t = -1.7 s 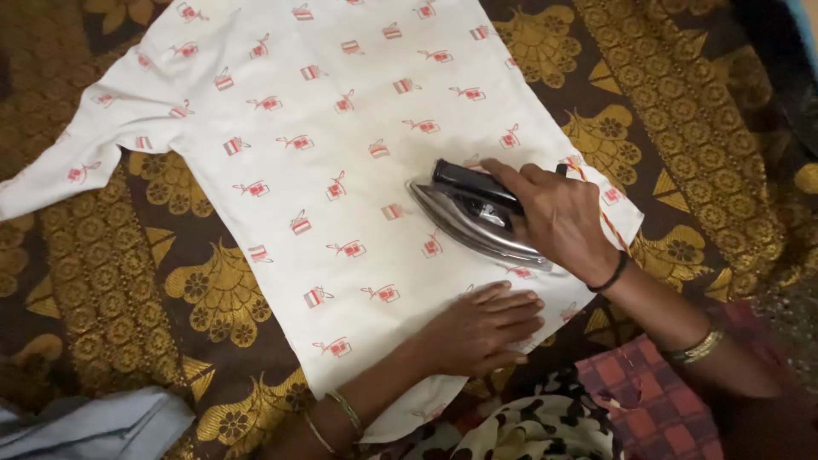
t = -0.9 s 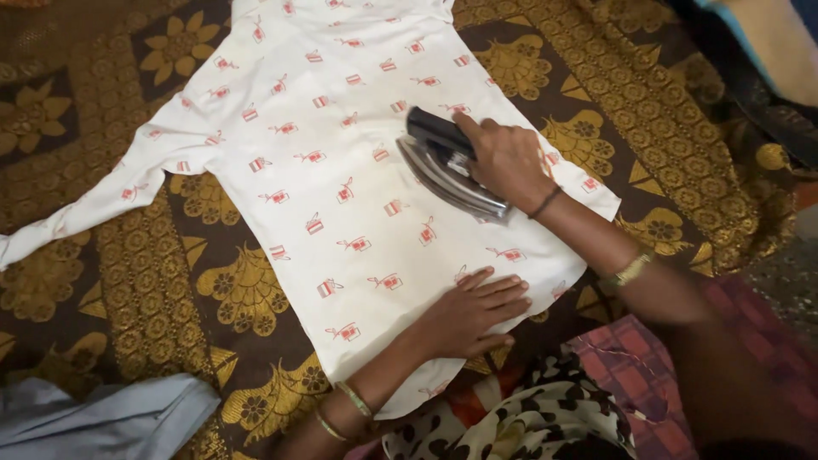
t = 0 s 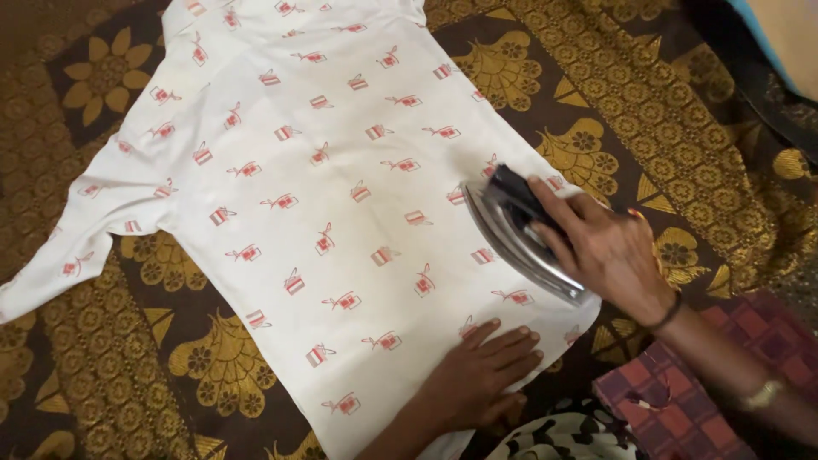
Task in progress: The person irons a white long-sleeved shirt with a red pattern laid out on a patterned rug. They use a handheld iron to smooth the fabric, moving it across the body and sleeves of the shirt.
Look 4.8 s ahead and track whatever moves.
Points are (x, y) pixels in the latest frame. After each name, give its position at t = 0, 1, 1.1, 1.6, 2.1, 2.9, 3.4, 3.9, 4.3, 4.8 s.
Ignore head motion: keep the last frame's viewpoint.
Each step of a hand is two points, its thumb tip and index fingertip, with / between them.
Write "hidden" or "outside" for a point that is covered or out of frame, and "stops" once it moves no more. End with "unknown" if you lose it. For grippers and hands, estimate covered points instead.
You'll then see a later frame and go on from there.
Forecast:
steel iron with black handle: (525, 235) (452, 146) (451, 162) (416, 101) (380, 28) outside (384, 58) (381, 77) (347, 36) (322, 8)
left hand: (520, 400)/(539, 355) (526, 412)/(538, 379) (531, 406)/(542, 369) (548, 347)/(561, 298) (544, 344)/(558, 307) (545, 328)/(564, 293) (543, 322)/(559, 296) (547, 322)/(563, 297) (542, 327)/(541, 319) (546, 311)/(559, 293)
right hand: (540, 225)/(538, 181) (451, 134)/(446, 75) (448, 146)/(440, 90) (415, 82)/(412, 27) outside outside (379, 32)/outside (377, 56)/outside (337, 15)/outside outside

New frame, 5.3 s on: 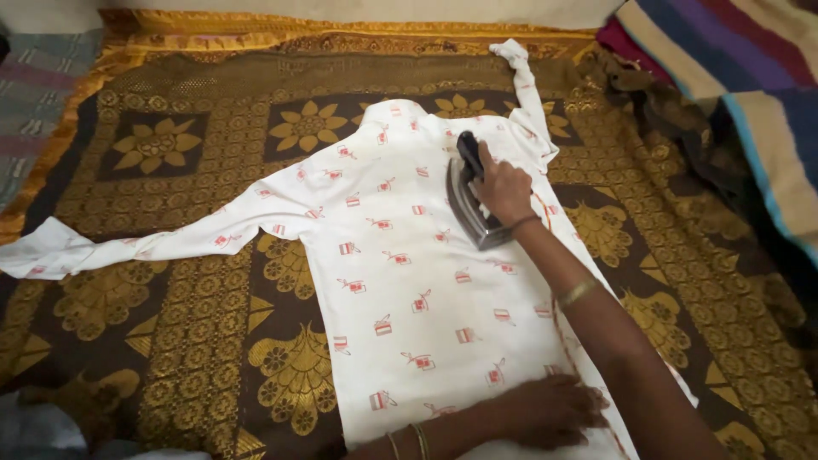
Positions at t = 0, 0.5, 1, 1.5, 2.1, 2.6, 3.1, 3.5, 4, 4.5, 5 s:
steel iron with black handle: (477, 194) (472, 199) (448, 152) (457, 173) (468, 181) (458, 143) (470, 138) (491, 194) (495, 196) (490, 151) (489, 149)
left hand: (582, 445)/(605, 428) (579, 439)/(600, 423) (585, 425)/(603, 416) (584, 435)/(606, 416) (586, 442)/(603, 424) (587, 434)/(602, 419) (583, 431)/(602, 418) (583, 437)/(594, 425) (583, 442)/(607, 424) (586, 442)/(606, 426) (576, 441)/(604, 426)
right hand: (477, 181)/(483, 141) (473, 184)/(478, 147) (448, 134)/(453, 101) (458, 160)/(463, 122) (470, 165)/(479, 131) (464, 120)/(473, 92) (472, 122)/(483, 87) (492, 181)/(506, 143) (500, 182)/(512, 145) (494, 136)/(505, 103) (488, 136)/(501, 99)

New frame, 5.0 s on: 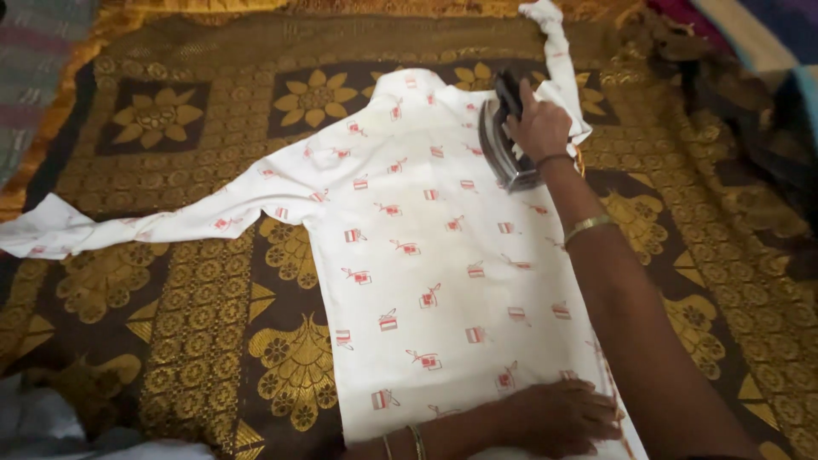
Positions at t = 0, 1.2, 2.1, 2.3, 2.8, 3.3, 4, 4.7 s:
steel iron with black handle: (509, 134) (570, 195) (574, 262) (582, 301) (571, 259) (556, 213) (570, 331) (570, 323)
left hand: (588, 451)/(618, 439) (466, 264)/(452, 225) (455, 266)/(451, 234) (454, 264)/(451, 233) (455, 257)/(452, 228) (441, 250)/(447, 236) (382, 237)/(379, 270) (376, 223)/(372, 254)
right hand: (509, 120)/(525, 79) (582, 181)/(597, 140) (579, 249)/(605, 203) (593, 288)/(615, 240) (588, 249)/(603, 212) (569, 197)/(585, 167) (574, 315)/(602, 275) (564, 318)/(566, 289)

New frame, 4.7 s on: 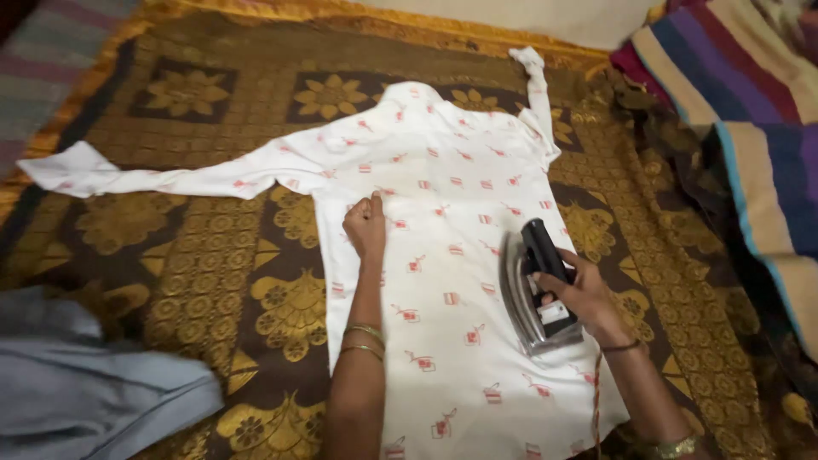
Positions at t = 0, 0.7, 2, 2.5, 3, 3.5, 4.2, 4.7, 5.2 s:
steel iron with black handle: (539, 289) (389, 328) (300, 217) (331, 258) (310, 204) (330, 246) (323, 167) (362, 224) (351, 176)
left hand: (374, 196)/(368, 223) (345, 280)/(348, 287) (296, 181)/(258, 159) (330, 237)/(307, 199) (312, 179)/(293, 148) (335, 225)/(325, 186) (325, 133)/(304, 113) (372, 203)/(359, 171) (359, 141)/(336, 122)
right hand: (534, 283)/(538, 261) (379, 311)/(382, 264) (523, 251)/(521, 244) (502, 259)/(508, 239) (502, 256)/(507, 237) (502, 261)/(507, 242) (503, 257)/(511, 238) (505, 262)/(512, 243) (506, 265)/(514, 245)

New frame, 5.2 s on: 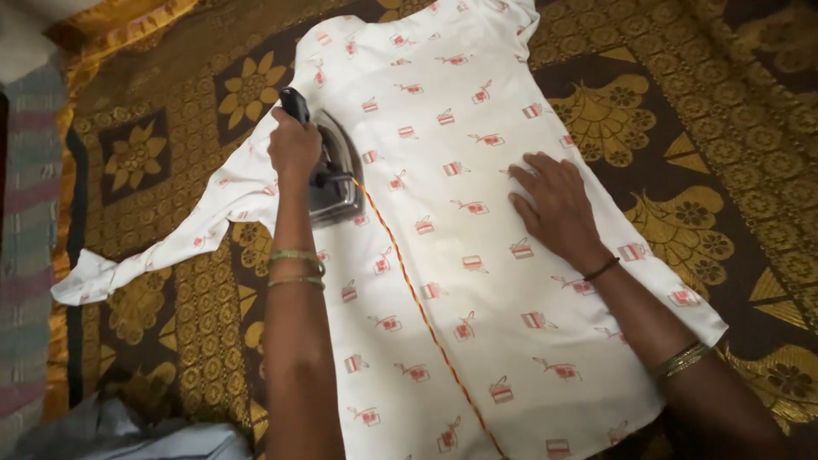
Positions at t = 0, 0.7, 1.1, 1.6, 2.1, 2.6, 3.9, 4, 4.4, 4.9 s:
steel iron with black handle: (325, 161) (337, 177) (365, 232) (360, 186) (370, 212) (392, 264) (412, 318) (413, 315) (401, 244) (382, 180)
left hand: (311, 122)/(282, 115) (326, 143)/(310, 145) (353, 201)/(344, 203) (346, 146)/(333, 152) (360, 179)/(345, 181) (386, 233)/(373, 224) (410, 299)/(394, 279) (411, 296)/(395, 278) (396, 216)/(381, 208) (370, 138)/(359, 142)

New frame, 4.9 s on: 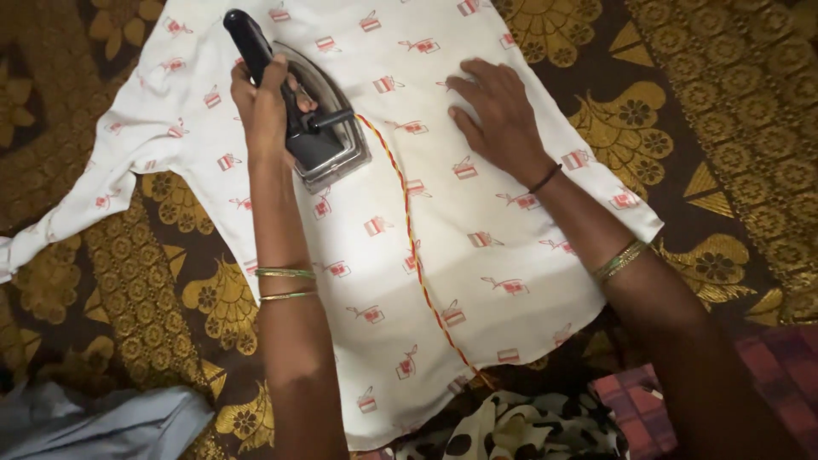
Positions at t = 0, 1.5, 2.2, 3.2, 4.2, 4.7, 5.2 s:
steel iron with black handle: (307, 107) (238, 210) (235, 209) (201, 220) (269, 294) (267, 245) (266, 154)
left hand: (281, 57)/(271, 64) (205, 180)/(197, 176) (201, 176)/(202, 179) (164, 197)/(155, 191) (251, 280)/(246, 262) (249, 230)/(247, 218) (218, 108)/(215, 110)
right hand: (454, 112)/(454, 83) (453, 126)/(452, 102) (462, 124)/(455, 100) stops

